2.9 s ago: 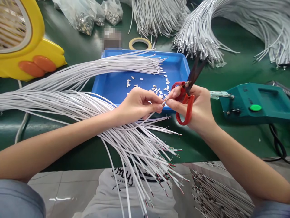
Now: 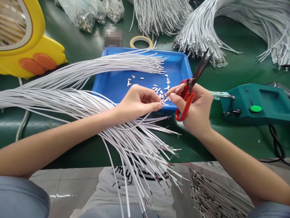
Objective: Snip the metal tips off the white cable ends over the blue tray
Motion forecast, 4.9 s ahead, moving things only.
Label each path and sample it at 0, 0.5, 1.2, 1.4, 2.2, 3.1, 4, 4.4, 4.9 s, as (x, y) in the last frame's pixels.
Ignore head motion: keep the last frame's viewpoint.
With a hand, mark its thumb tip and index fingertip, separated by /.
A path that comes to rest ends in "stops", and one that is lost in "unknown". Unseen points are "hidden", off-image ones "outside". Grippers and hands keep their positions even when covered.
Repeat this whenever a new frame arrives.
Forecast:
red-handled scissors: (191, 85) (187, 87) (192, 76) (191, 79) (194, 75) (202, 82) (215, 76) (213, 72) (201, 85)
white cable: (147, 115) (148, 114) (148, 112) (149, 112) (148, 111) outside hidden hidden hidden
left hand: (165, 110)/(161, 108) (165, 108)/(161, 106) (169, 104)/(165, 103) (169, 105)/(165, 103) (166, 98)/(164, 103) unknown
right hand: (168, 95)/(177, 96) (165, 98)/(173, 97) (173, 85)/(179, 86) (171, 90)/(174, 91) (174, 89)/(179, 88) (186, 86)/(187, 88) (193, 78)/(195, 80) (191, 79)/(195, 80) (193, 83)/(191, 86)

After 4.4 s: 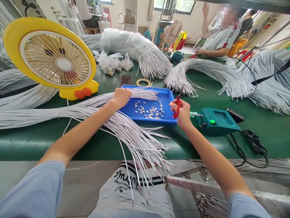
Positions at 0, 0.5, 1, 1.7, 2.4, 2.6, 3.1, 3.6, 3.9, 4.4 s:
red-handled scissors: (178, 101) (175, 107) (176, 106) (171, 107) (168, 108) (169, 107) (169, 107) (167, 107) (167, 107) (164, 109)
white cable: hidden hidden (152, 118) (159, 124) (150, 121) (149, 121) (147, 121) (148, 121) (146, 122) (144, 123)
left hand: (129, 97)/(128, 97) (126, 96)/(125, 98) (154, 118)/(146, 122) (164, 125)/(159, 132) (160, 117)/(158, 118) (159, 117)/(157, 118) (158, 113)/(157, 115) (158, 115)/(156, 117) (158, 116)/(155, 116) (159, 119)/(153, 117)
right hand: (169, 104)/(171, 104) (170, 106)/(170, 107) (169, 106)/(170, 107) (164, 111)/(165, 111) (159, 114)/(162, 112) (158, 114)/(162, 111) (159, 111)/(163, 110) (157, 113)/(161, 111) (157, 112)/(161, 112) (153, 115)/(159, 114)

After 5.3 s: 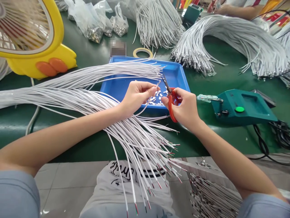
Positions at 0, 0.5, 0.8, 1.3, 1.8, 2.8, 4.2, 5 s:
red-handled scissors: (171, 93) (167, 95) (166, 95) (166, 96) (192, 83) (189, 89) (188, 88) (184, 82)
white cable: (146, 106) (145, 106) (144, 107) (145, 107) (149, 109) (149, 115) (149, 113) (152, 110)
left hand: (161, 88)/(160, 92) (165, 90)/(160, 95) (163, 93)/(161, 96) (159, 94)/(161, 97) (167, 100)/(163, 100) (165, 105)/(163, 106) (164, 103)/(164, 104) (162, 100)/(165, 104)
right hand: (160, 100)/(167, 98) (160, 102)/(165, 99) (160, 103)/(166, 101) (160, 103)/(170, 107) (174, 92)/(178, 89) (167, 101)/(176, 100) (167, 101)/(176, 99) (171, 88)/(174, 90)

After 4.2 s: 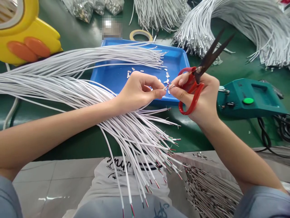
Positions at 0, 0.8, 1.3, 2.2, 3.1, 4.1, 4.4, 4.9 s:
red-handled scissors: (198, 73) (190, 67) (201, 59) (217, 53) (199, 62) (194, 65) (196, 73) (206, 72)
white cable: (148, 105) (152, 101) (172, 122) hidden hidden hidden hidden hidden
white cable: hidden hidden hidden (123, 50) (154, 103) (152, 102) (152, 101) (152, 99)
left hand: (166, 93)/(165, 94) (164, 89)/(167, 94) (166, 118)/(162, 121) (120, 49)/(120, 53) (175, 93)/(167, 97) (172, 91)/(168, 96) (173, 89)/(167, 93) (168, 85)/(167, 93)
right hand: (170, 90)/(181, 87) (174, 75)/(178, 78) (182, 69)/(182, 73) (193, 64)/(193, 68) (177, 77)/(180, 76) (168, 87)/(176, 83) (168, 88)/(180, 86) (177, 82)/(184, 82)

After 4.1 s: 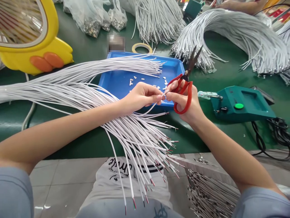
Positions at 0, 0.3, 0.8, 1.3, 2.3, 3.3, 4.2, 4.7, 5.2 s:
red-handled scissors: (186, 77) (187, 83) (195, 83) (193, 84) (187, 81) (169, 90) (166, 92) stops
white cable: (152, 107) (151, 106) (151, 105) (151, 106) (150, 108) (145, 102) stops
left hand: (169, 98)/(165, 102) (169, 96)/(164, 100) (165, 92)/(164, 99) (168, 93)/(163, 98) (167, 104)/(159, 101) (156, 84)/(158, 89) (159, 88)/(162, 91) (159, 87)/(160, 92) (159, 87)/(159, 92)
right hand: (165, 94)/(172, 91) (165, 95)/(175, 94) (172, 91)/(178, 90) (171, 91)/(177, 93) (164, 95)/(172, 94) (162, 99)/(169, 95) (160, 99)/(169, 101) (156, 102)/(166, 102) (157, 101)/(171, 104)

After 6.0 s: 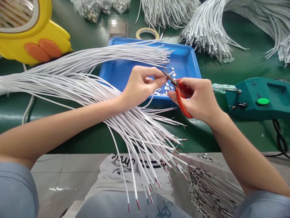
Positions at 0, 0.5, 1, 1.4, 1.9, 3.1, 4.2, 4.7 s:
red-handled scissors: (176, 84) (177, 86) (206, 67) (201, 77) (204, 71) (209, 73) (179, 81) (178, 82)
white cable: (151, 99) (152, 99) (156, 101) (157, 105) (158, 104) (157, 106) (152, 96) (152, 97)
left hand: (170, 81)/(168, 85) (168, 79)/(169, 84) (173, 90)/(174, 94) (173, 98)/(173, 103) (181, 99)/(174, 99) (179, 98)/(173, 105) (170, 73)/(166, 82) (170, 77)/(167, 85)
right hand: (165, 96)/(184, 98) (166, 95)/(187, 98) (180, 84)/(188, 81) (173, 96)/(184, 89) (173, 96)/(187, 87) (177, 98)/(189, 90) (173, 93)/(179, 88) (172, 93)/(177, 88)

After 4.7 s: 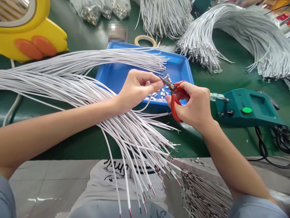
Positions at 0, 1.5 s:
red-handled scissors: (173, 88) (197, 80)
white cable: (149, 102) (155, 109)
left hand: (166, 84)/(163, 91) (167, 102)/(169, 106)
right hand: (167, 99)/(172, 95) (173, 94)/(182, 93)

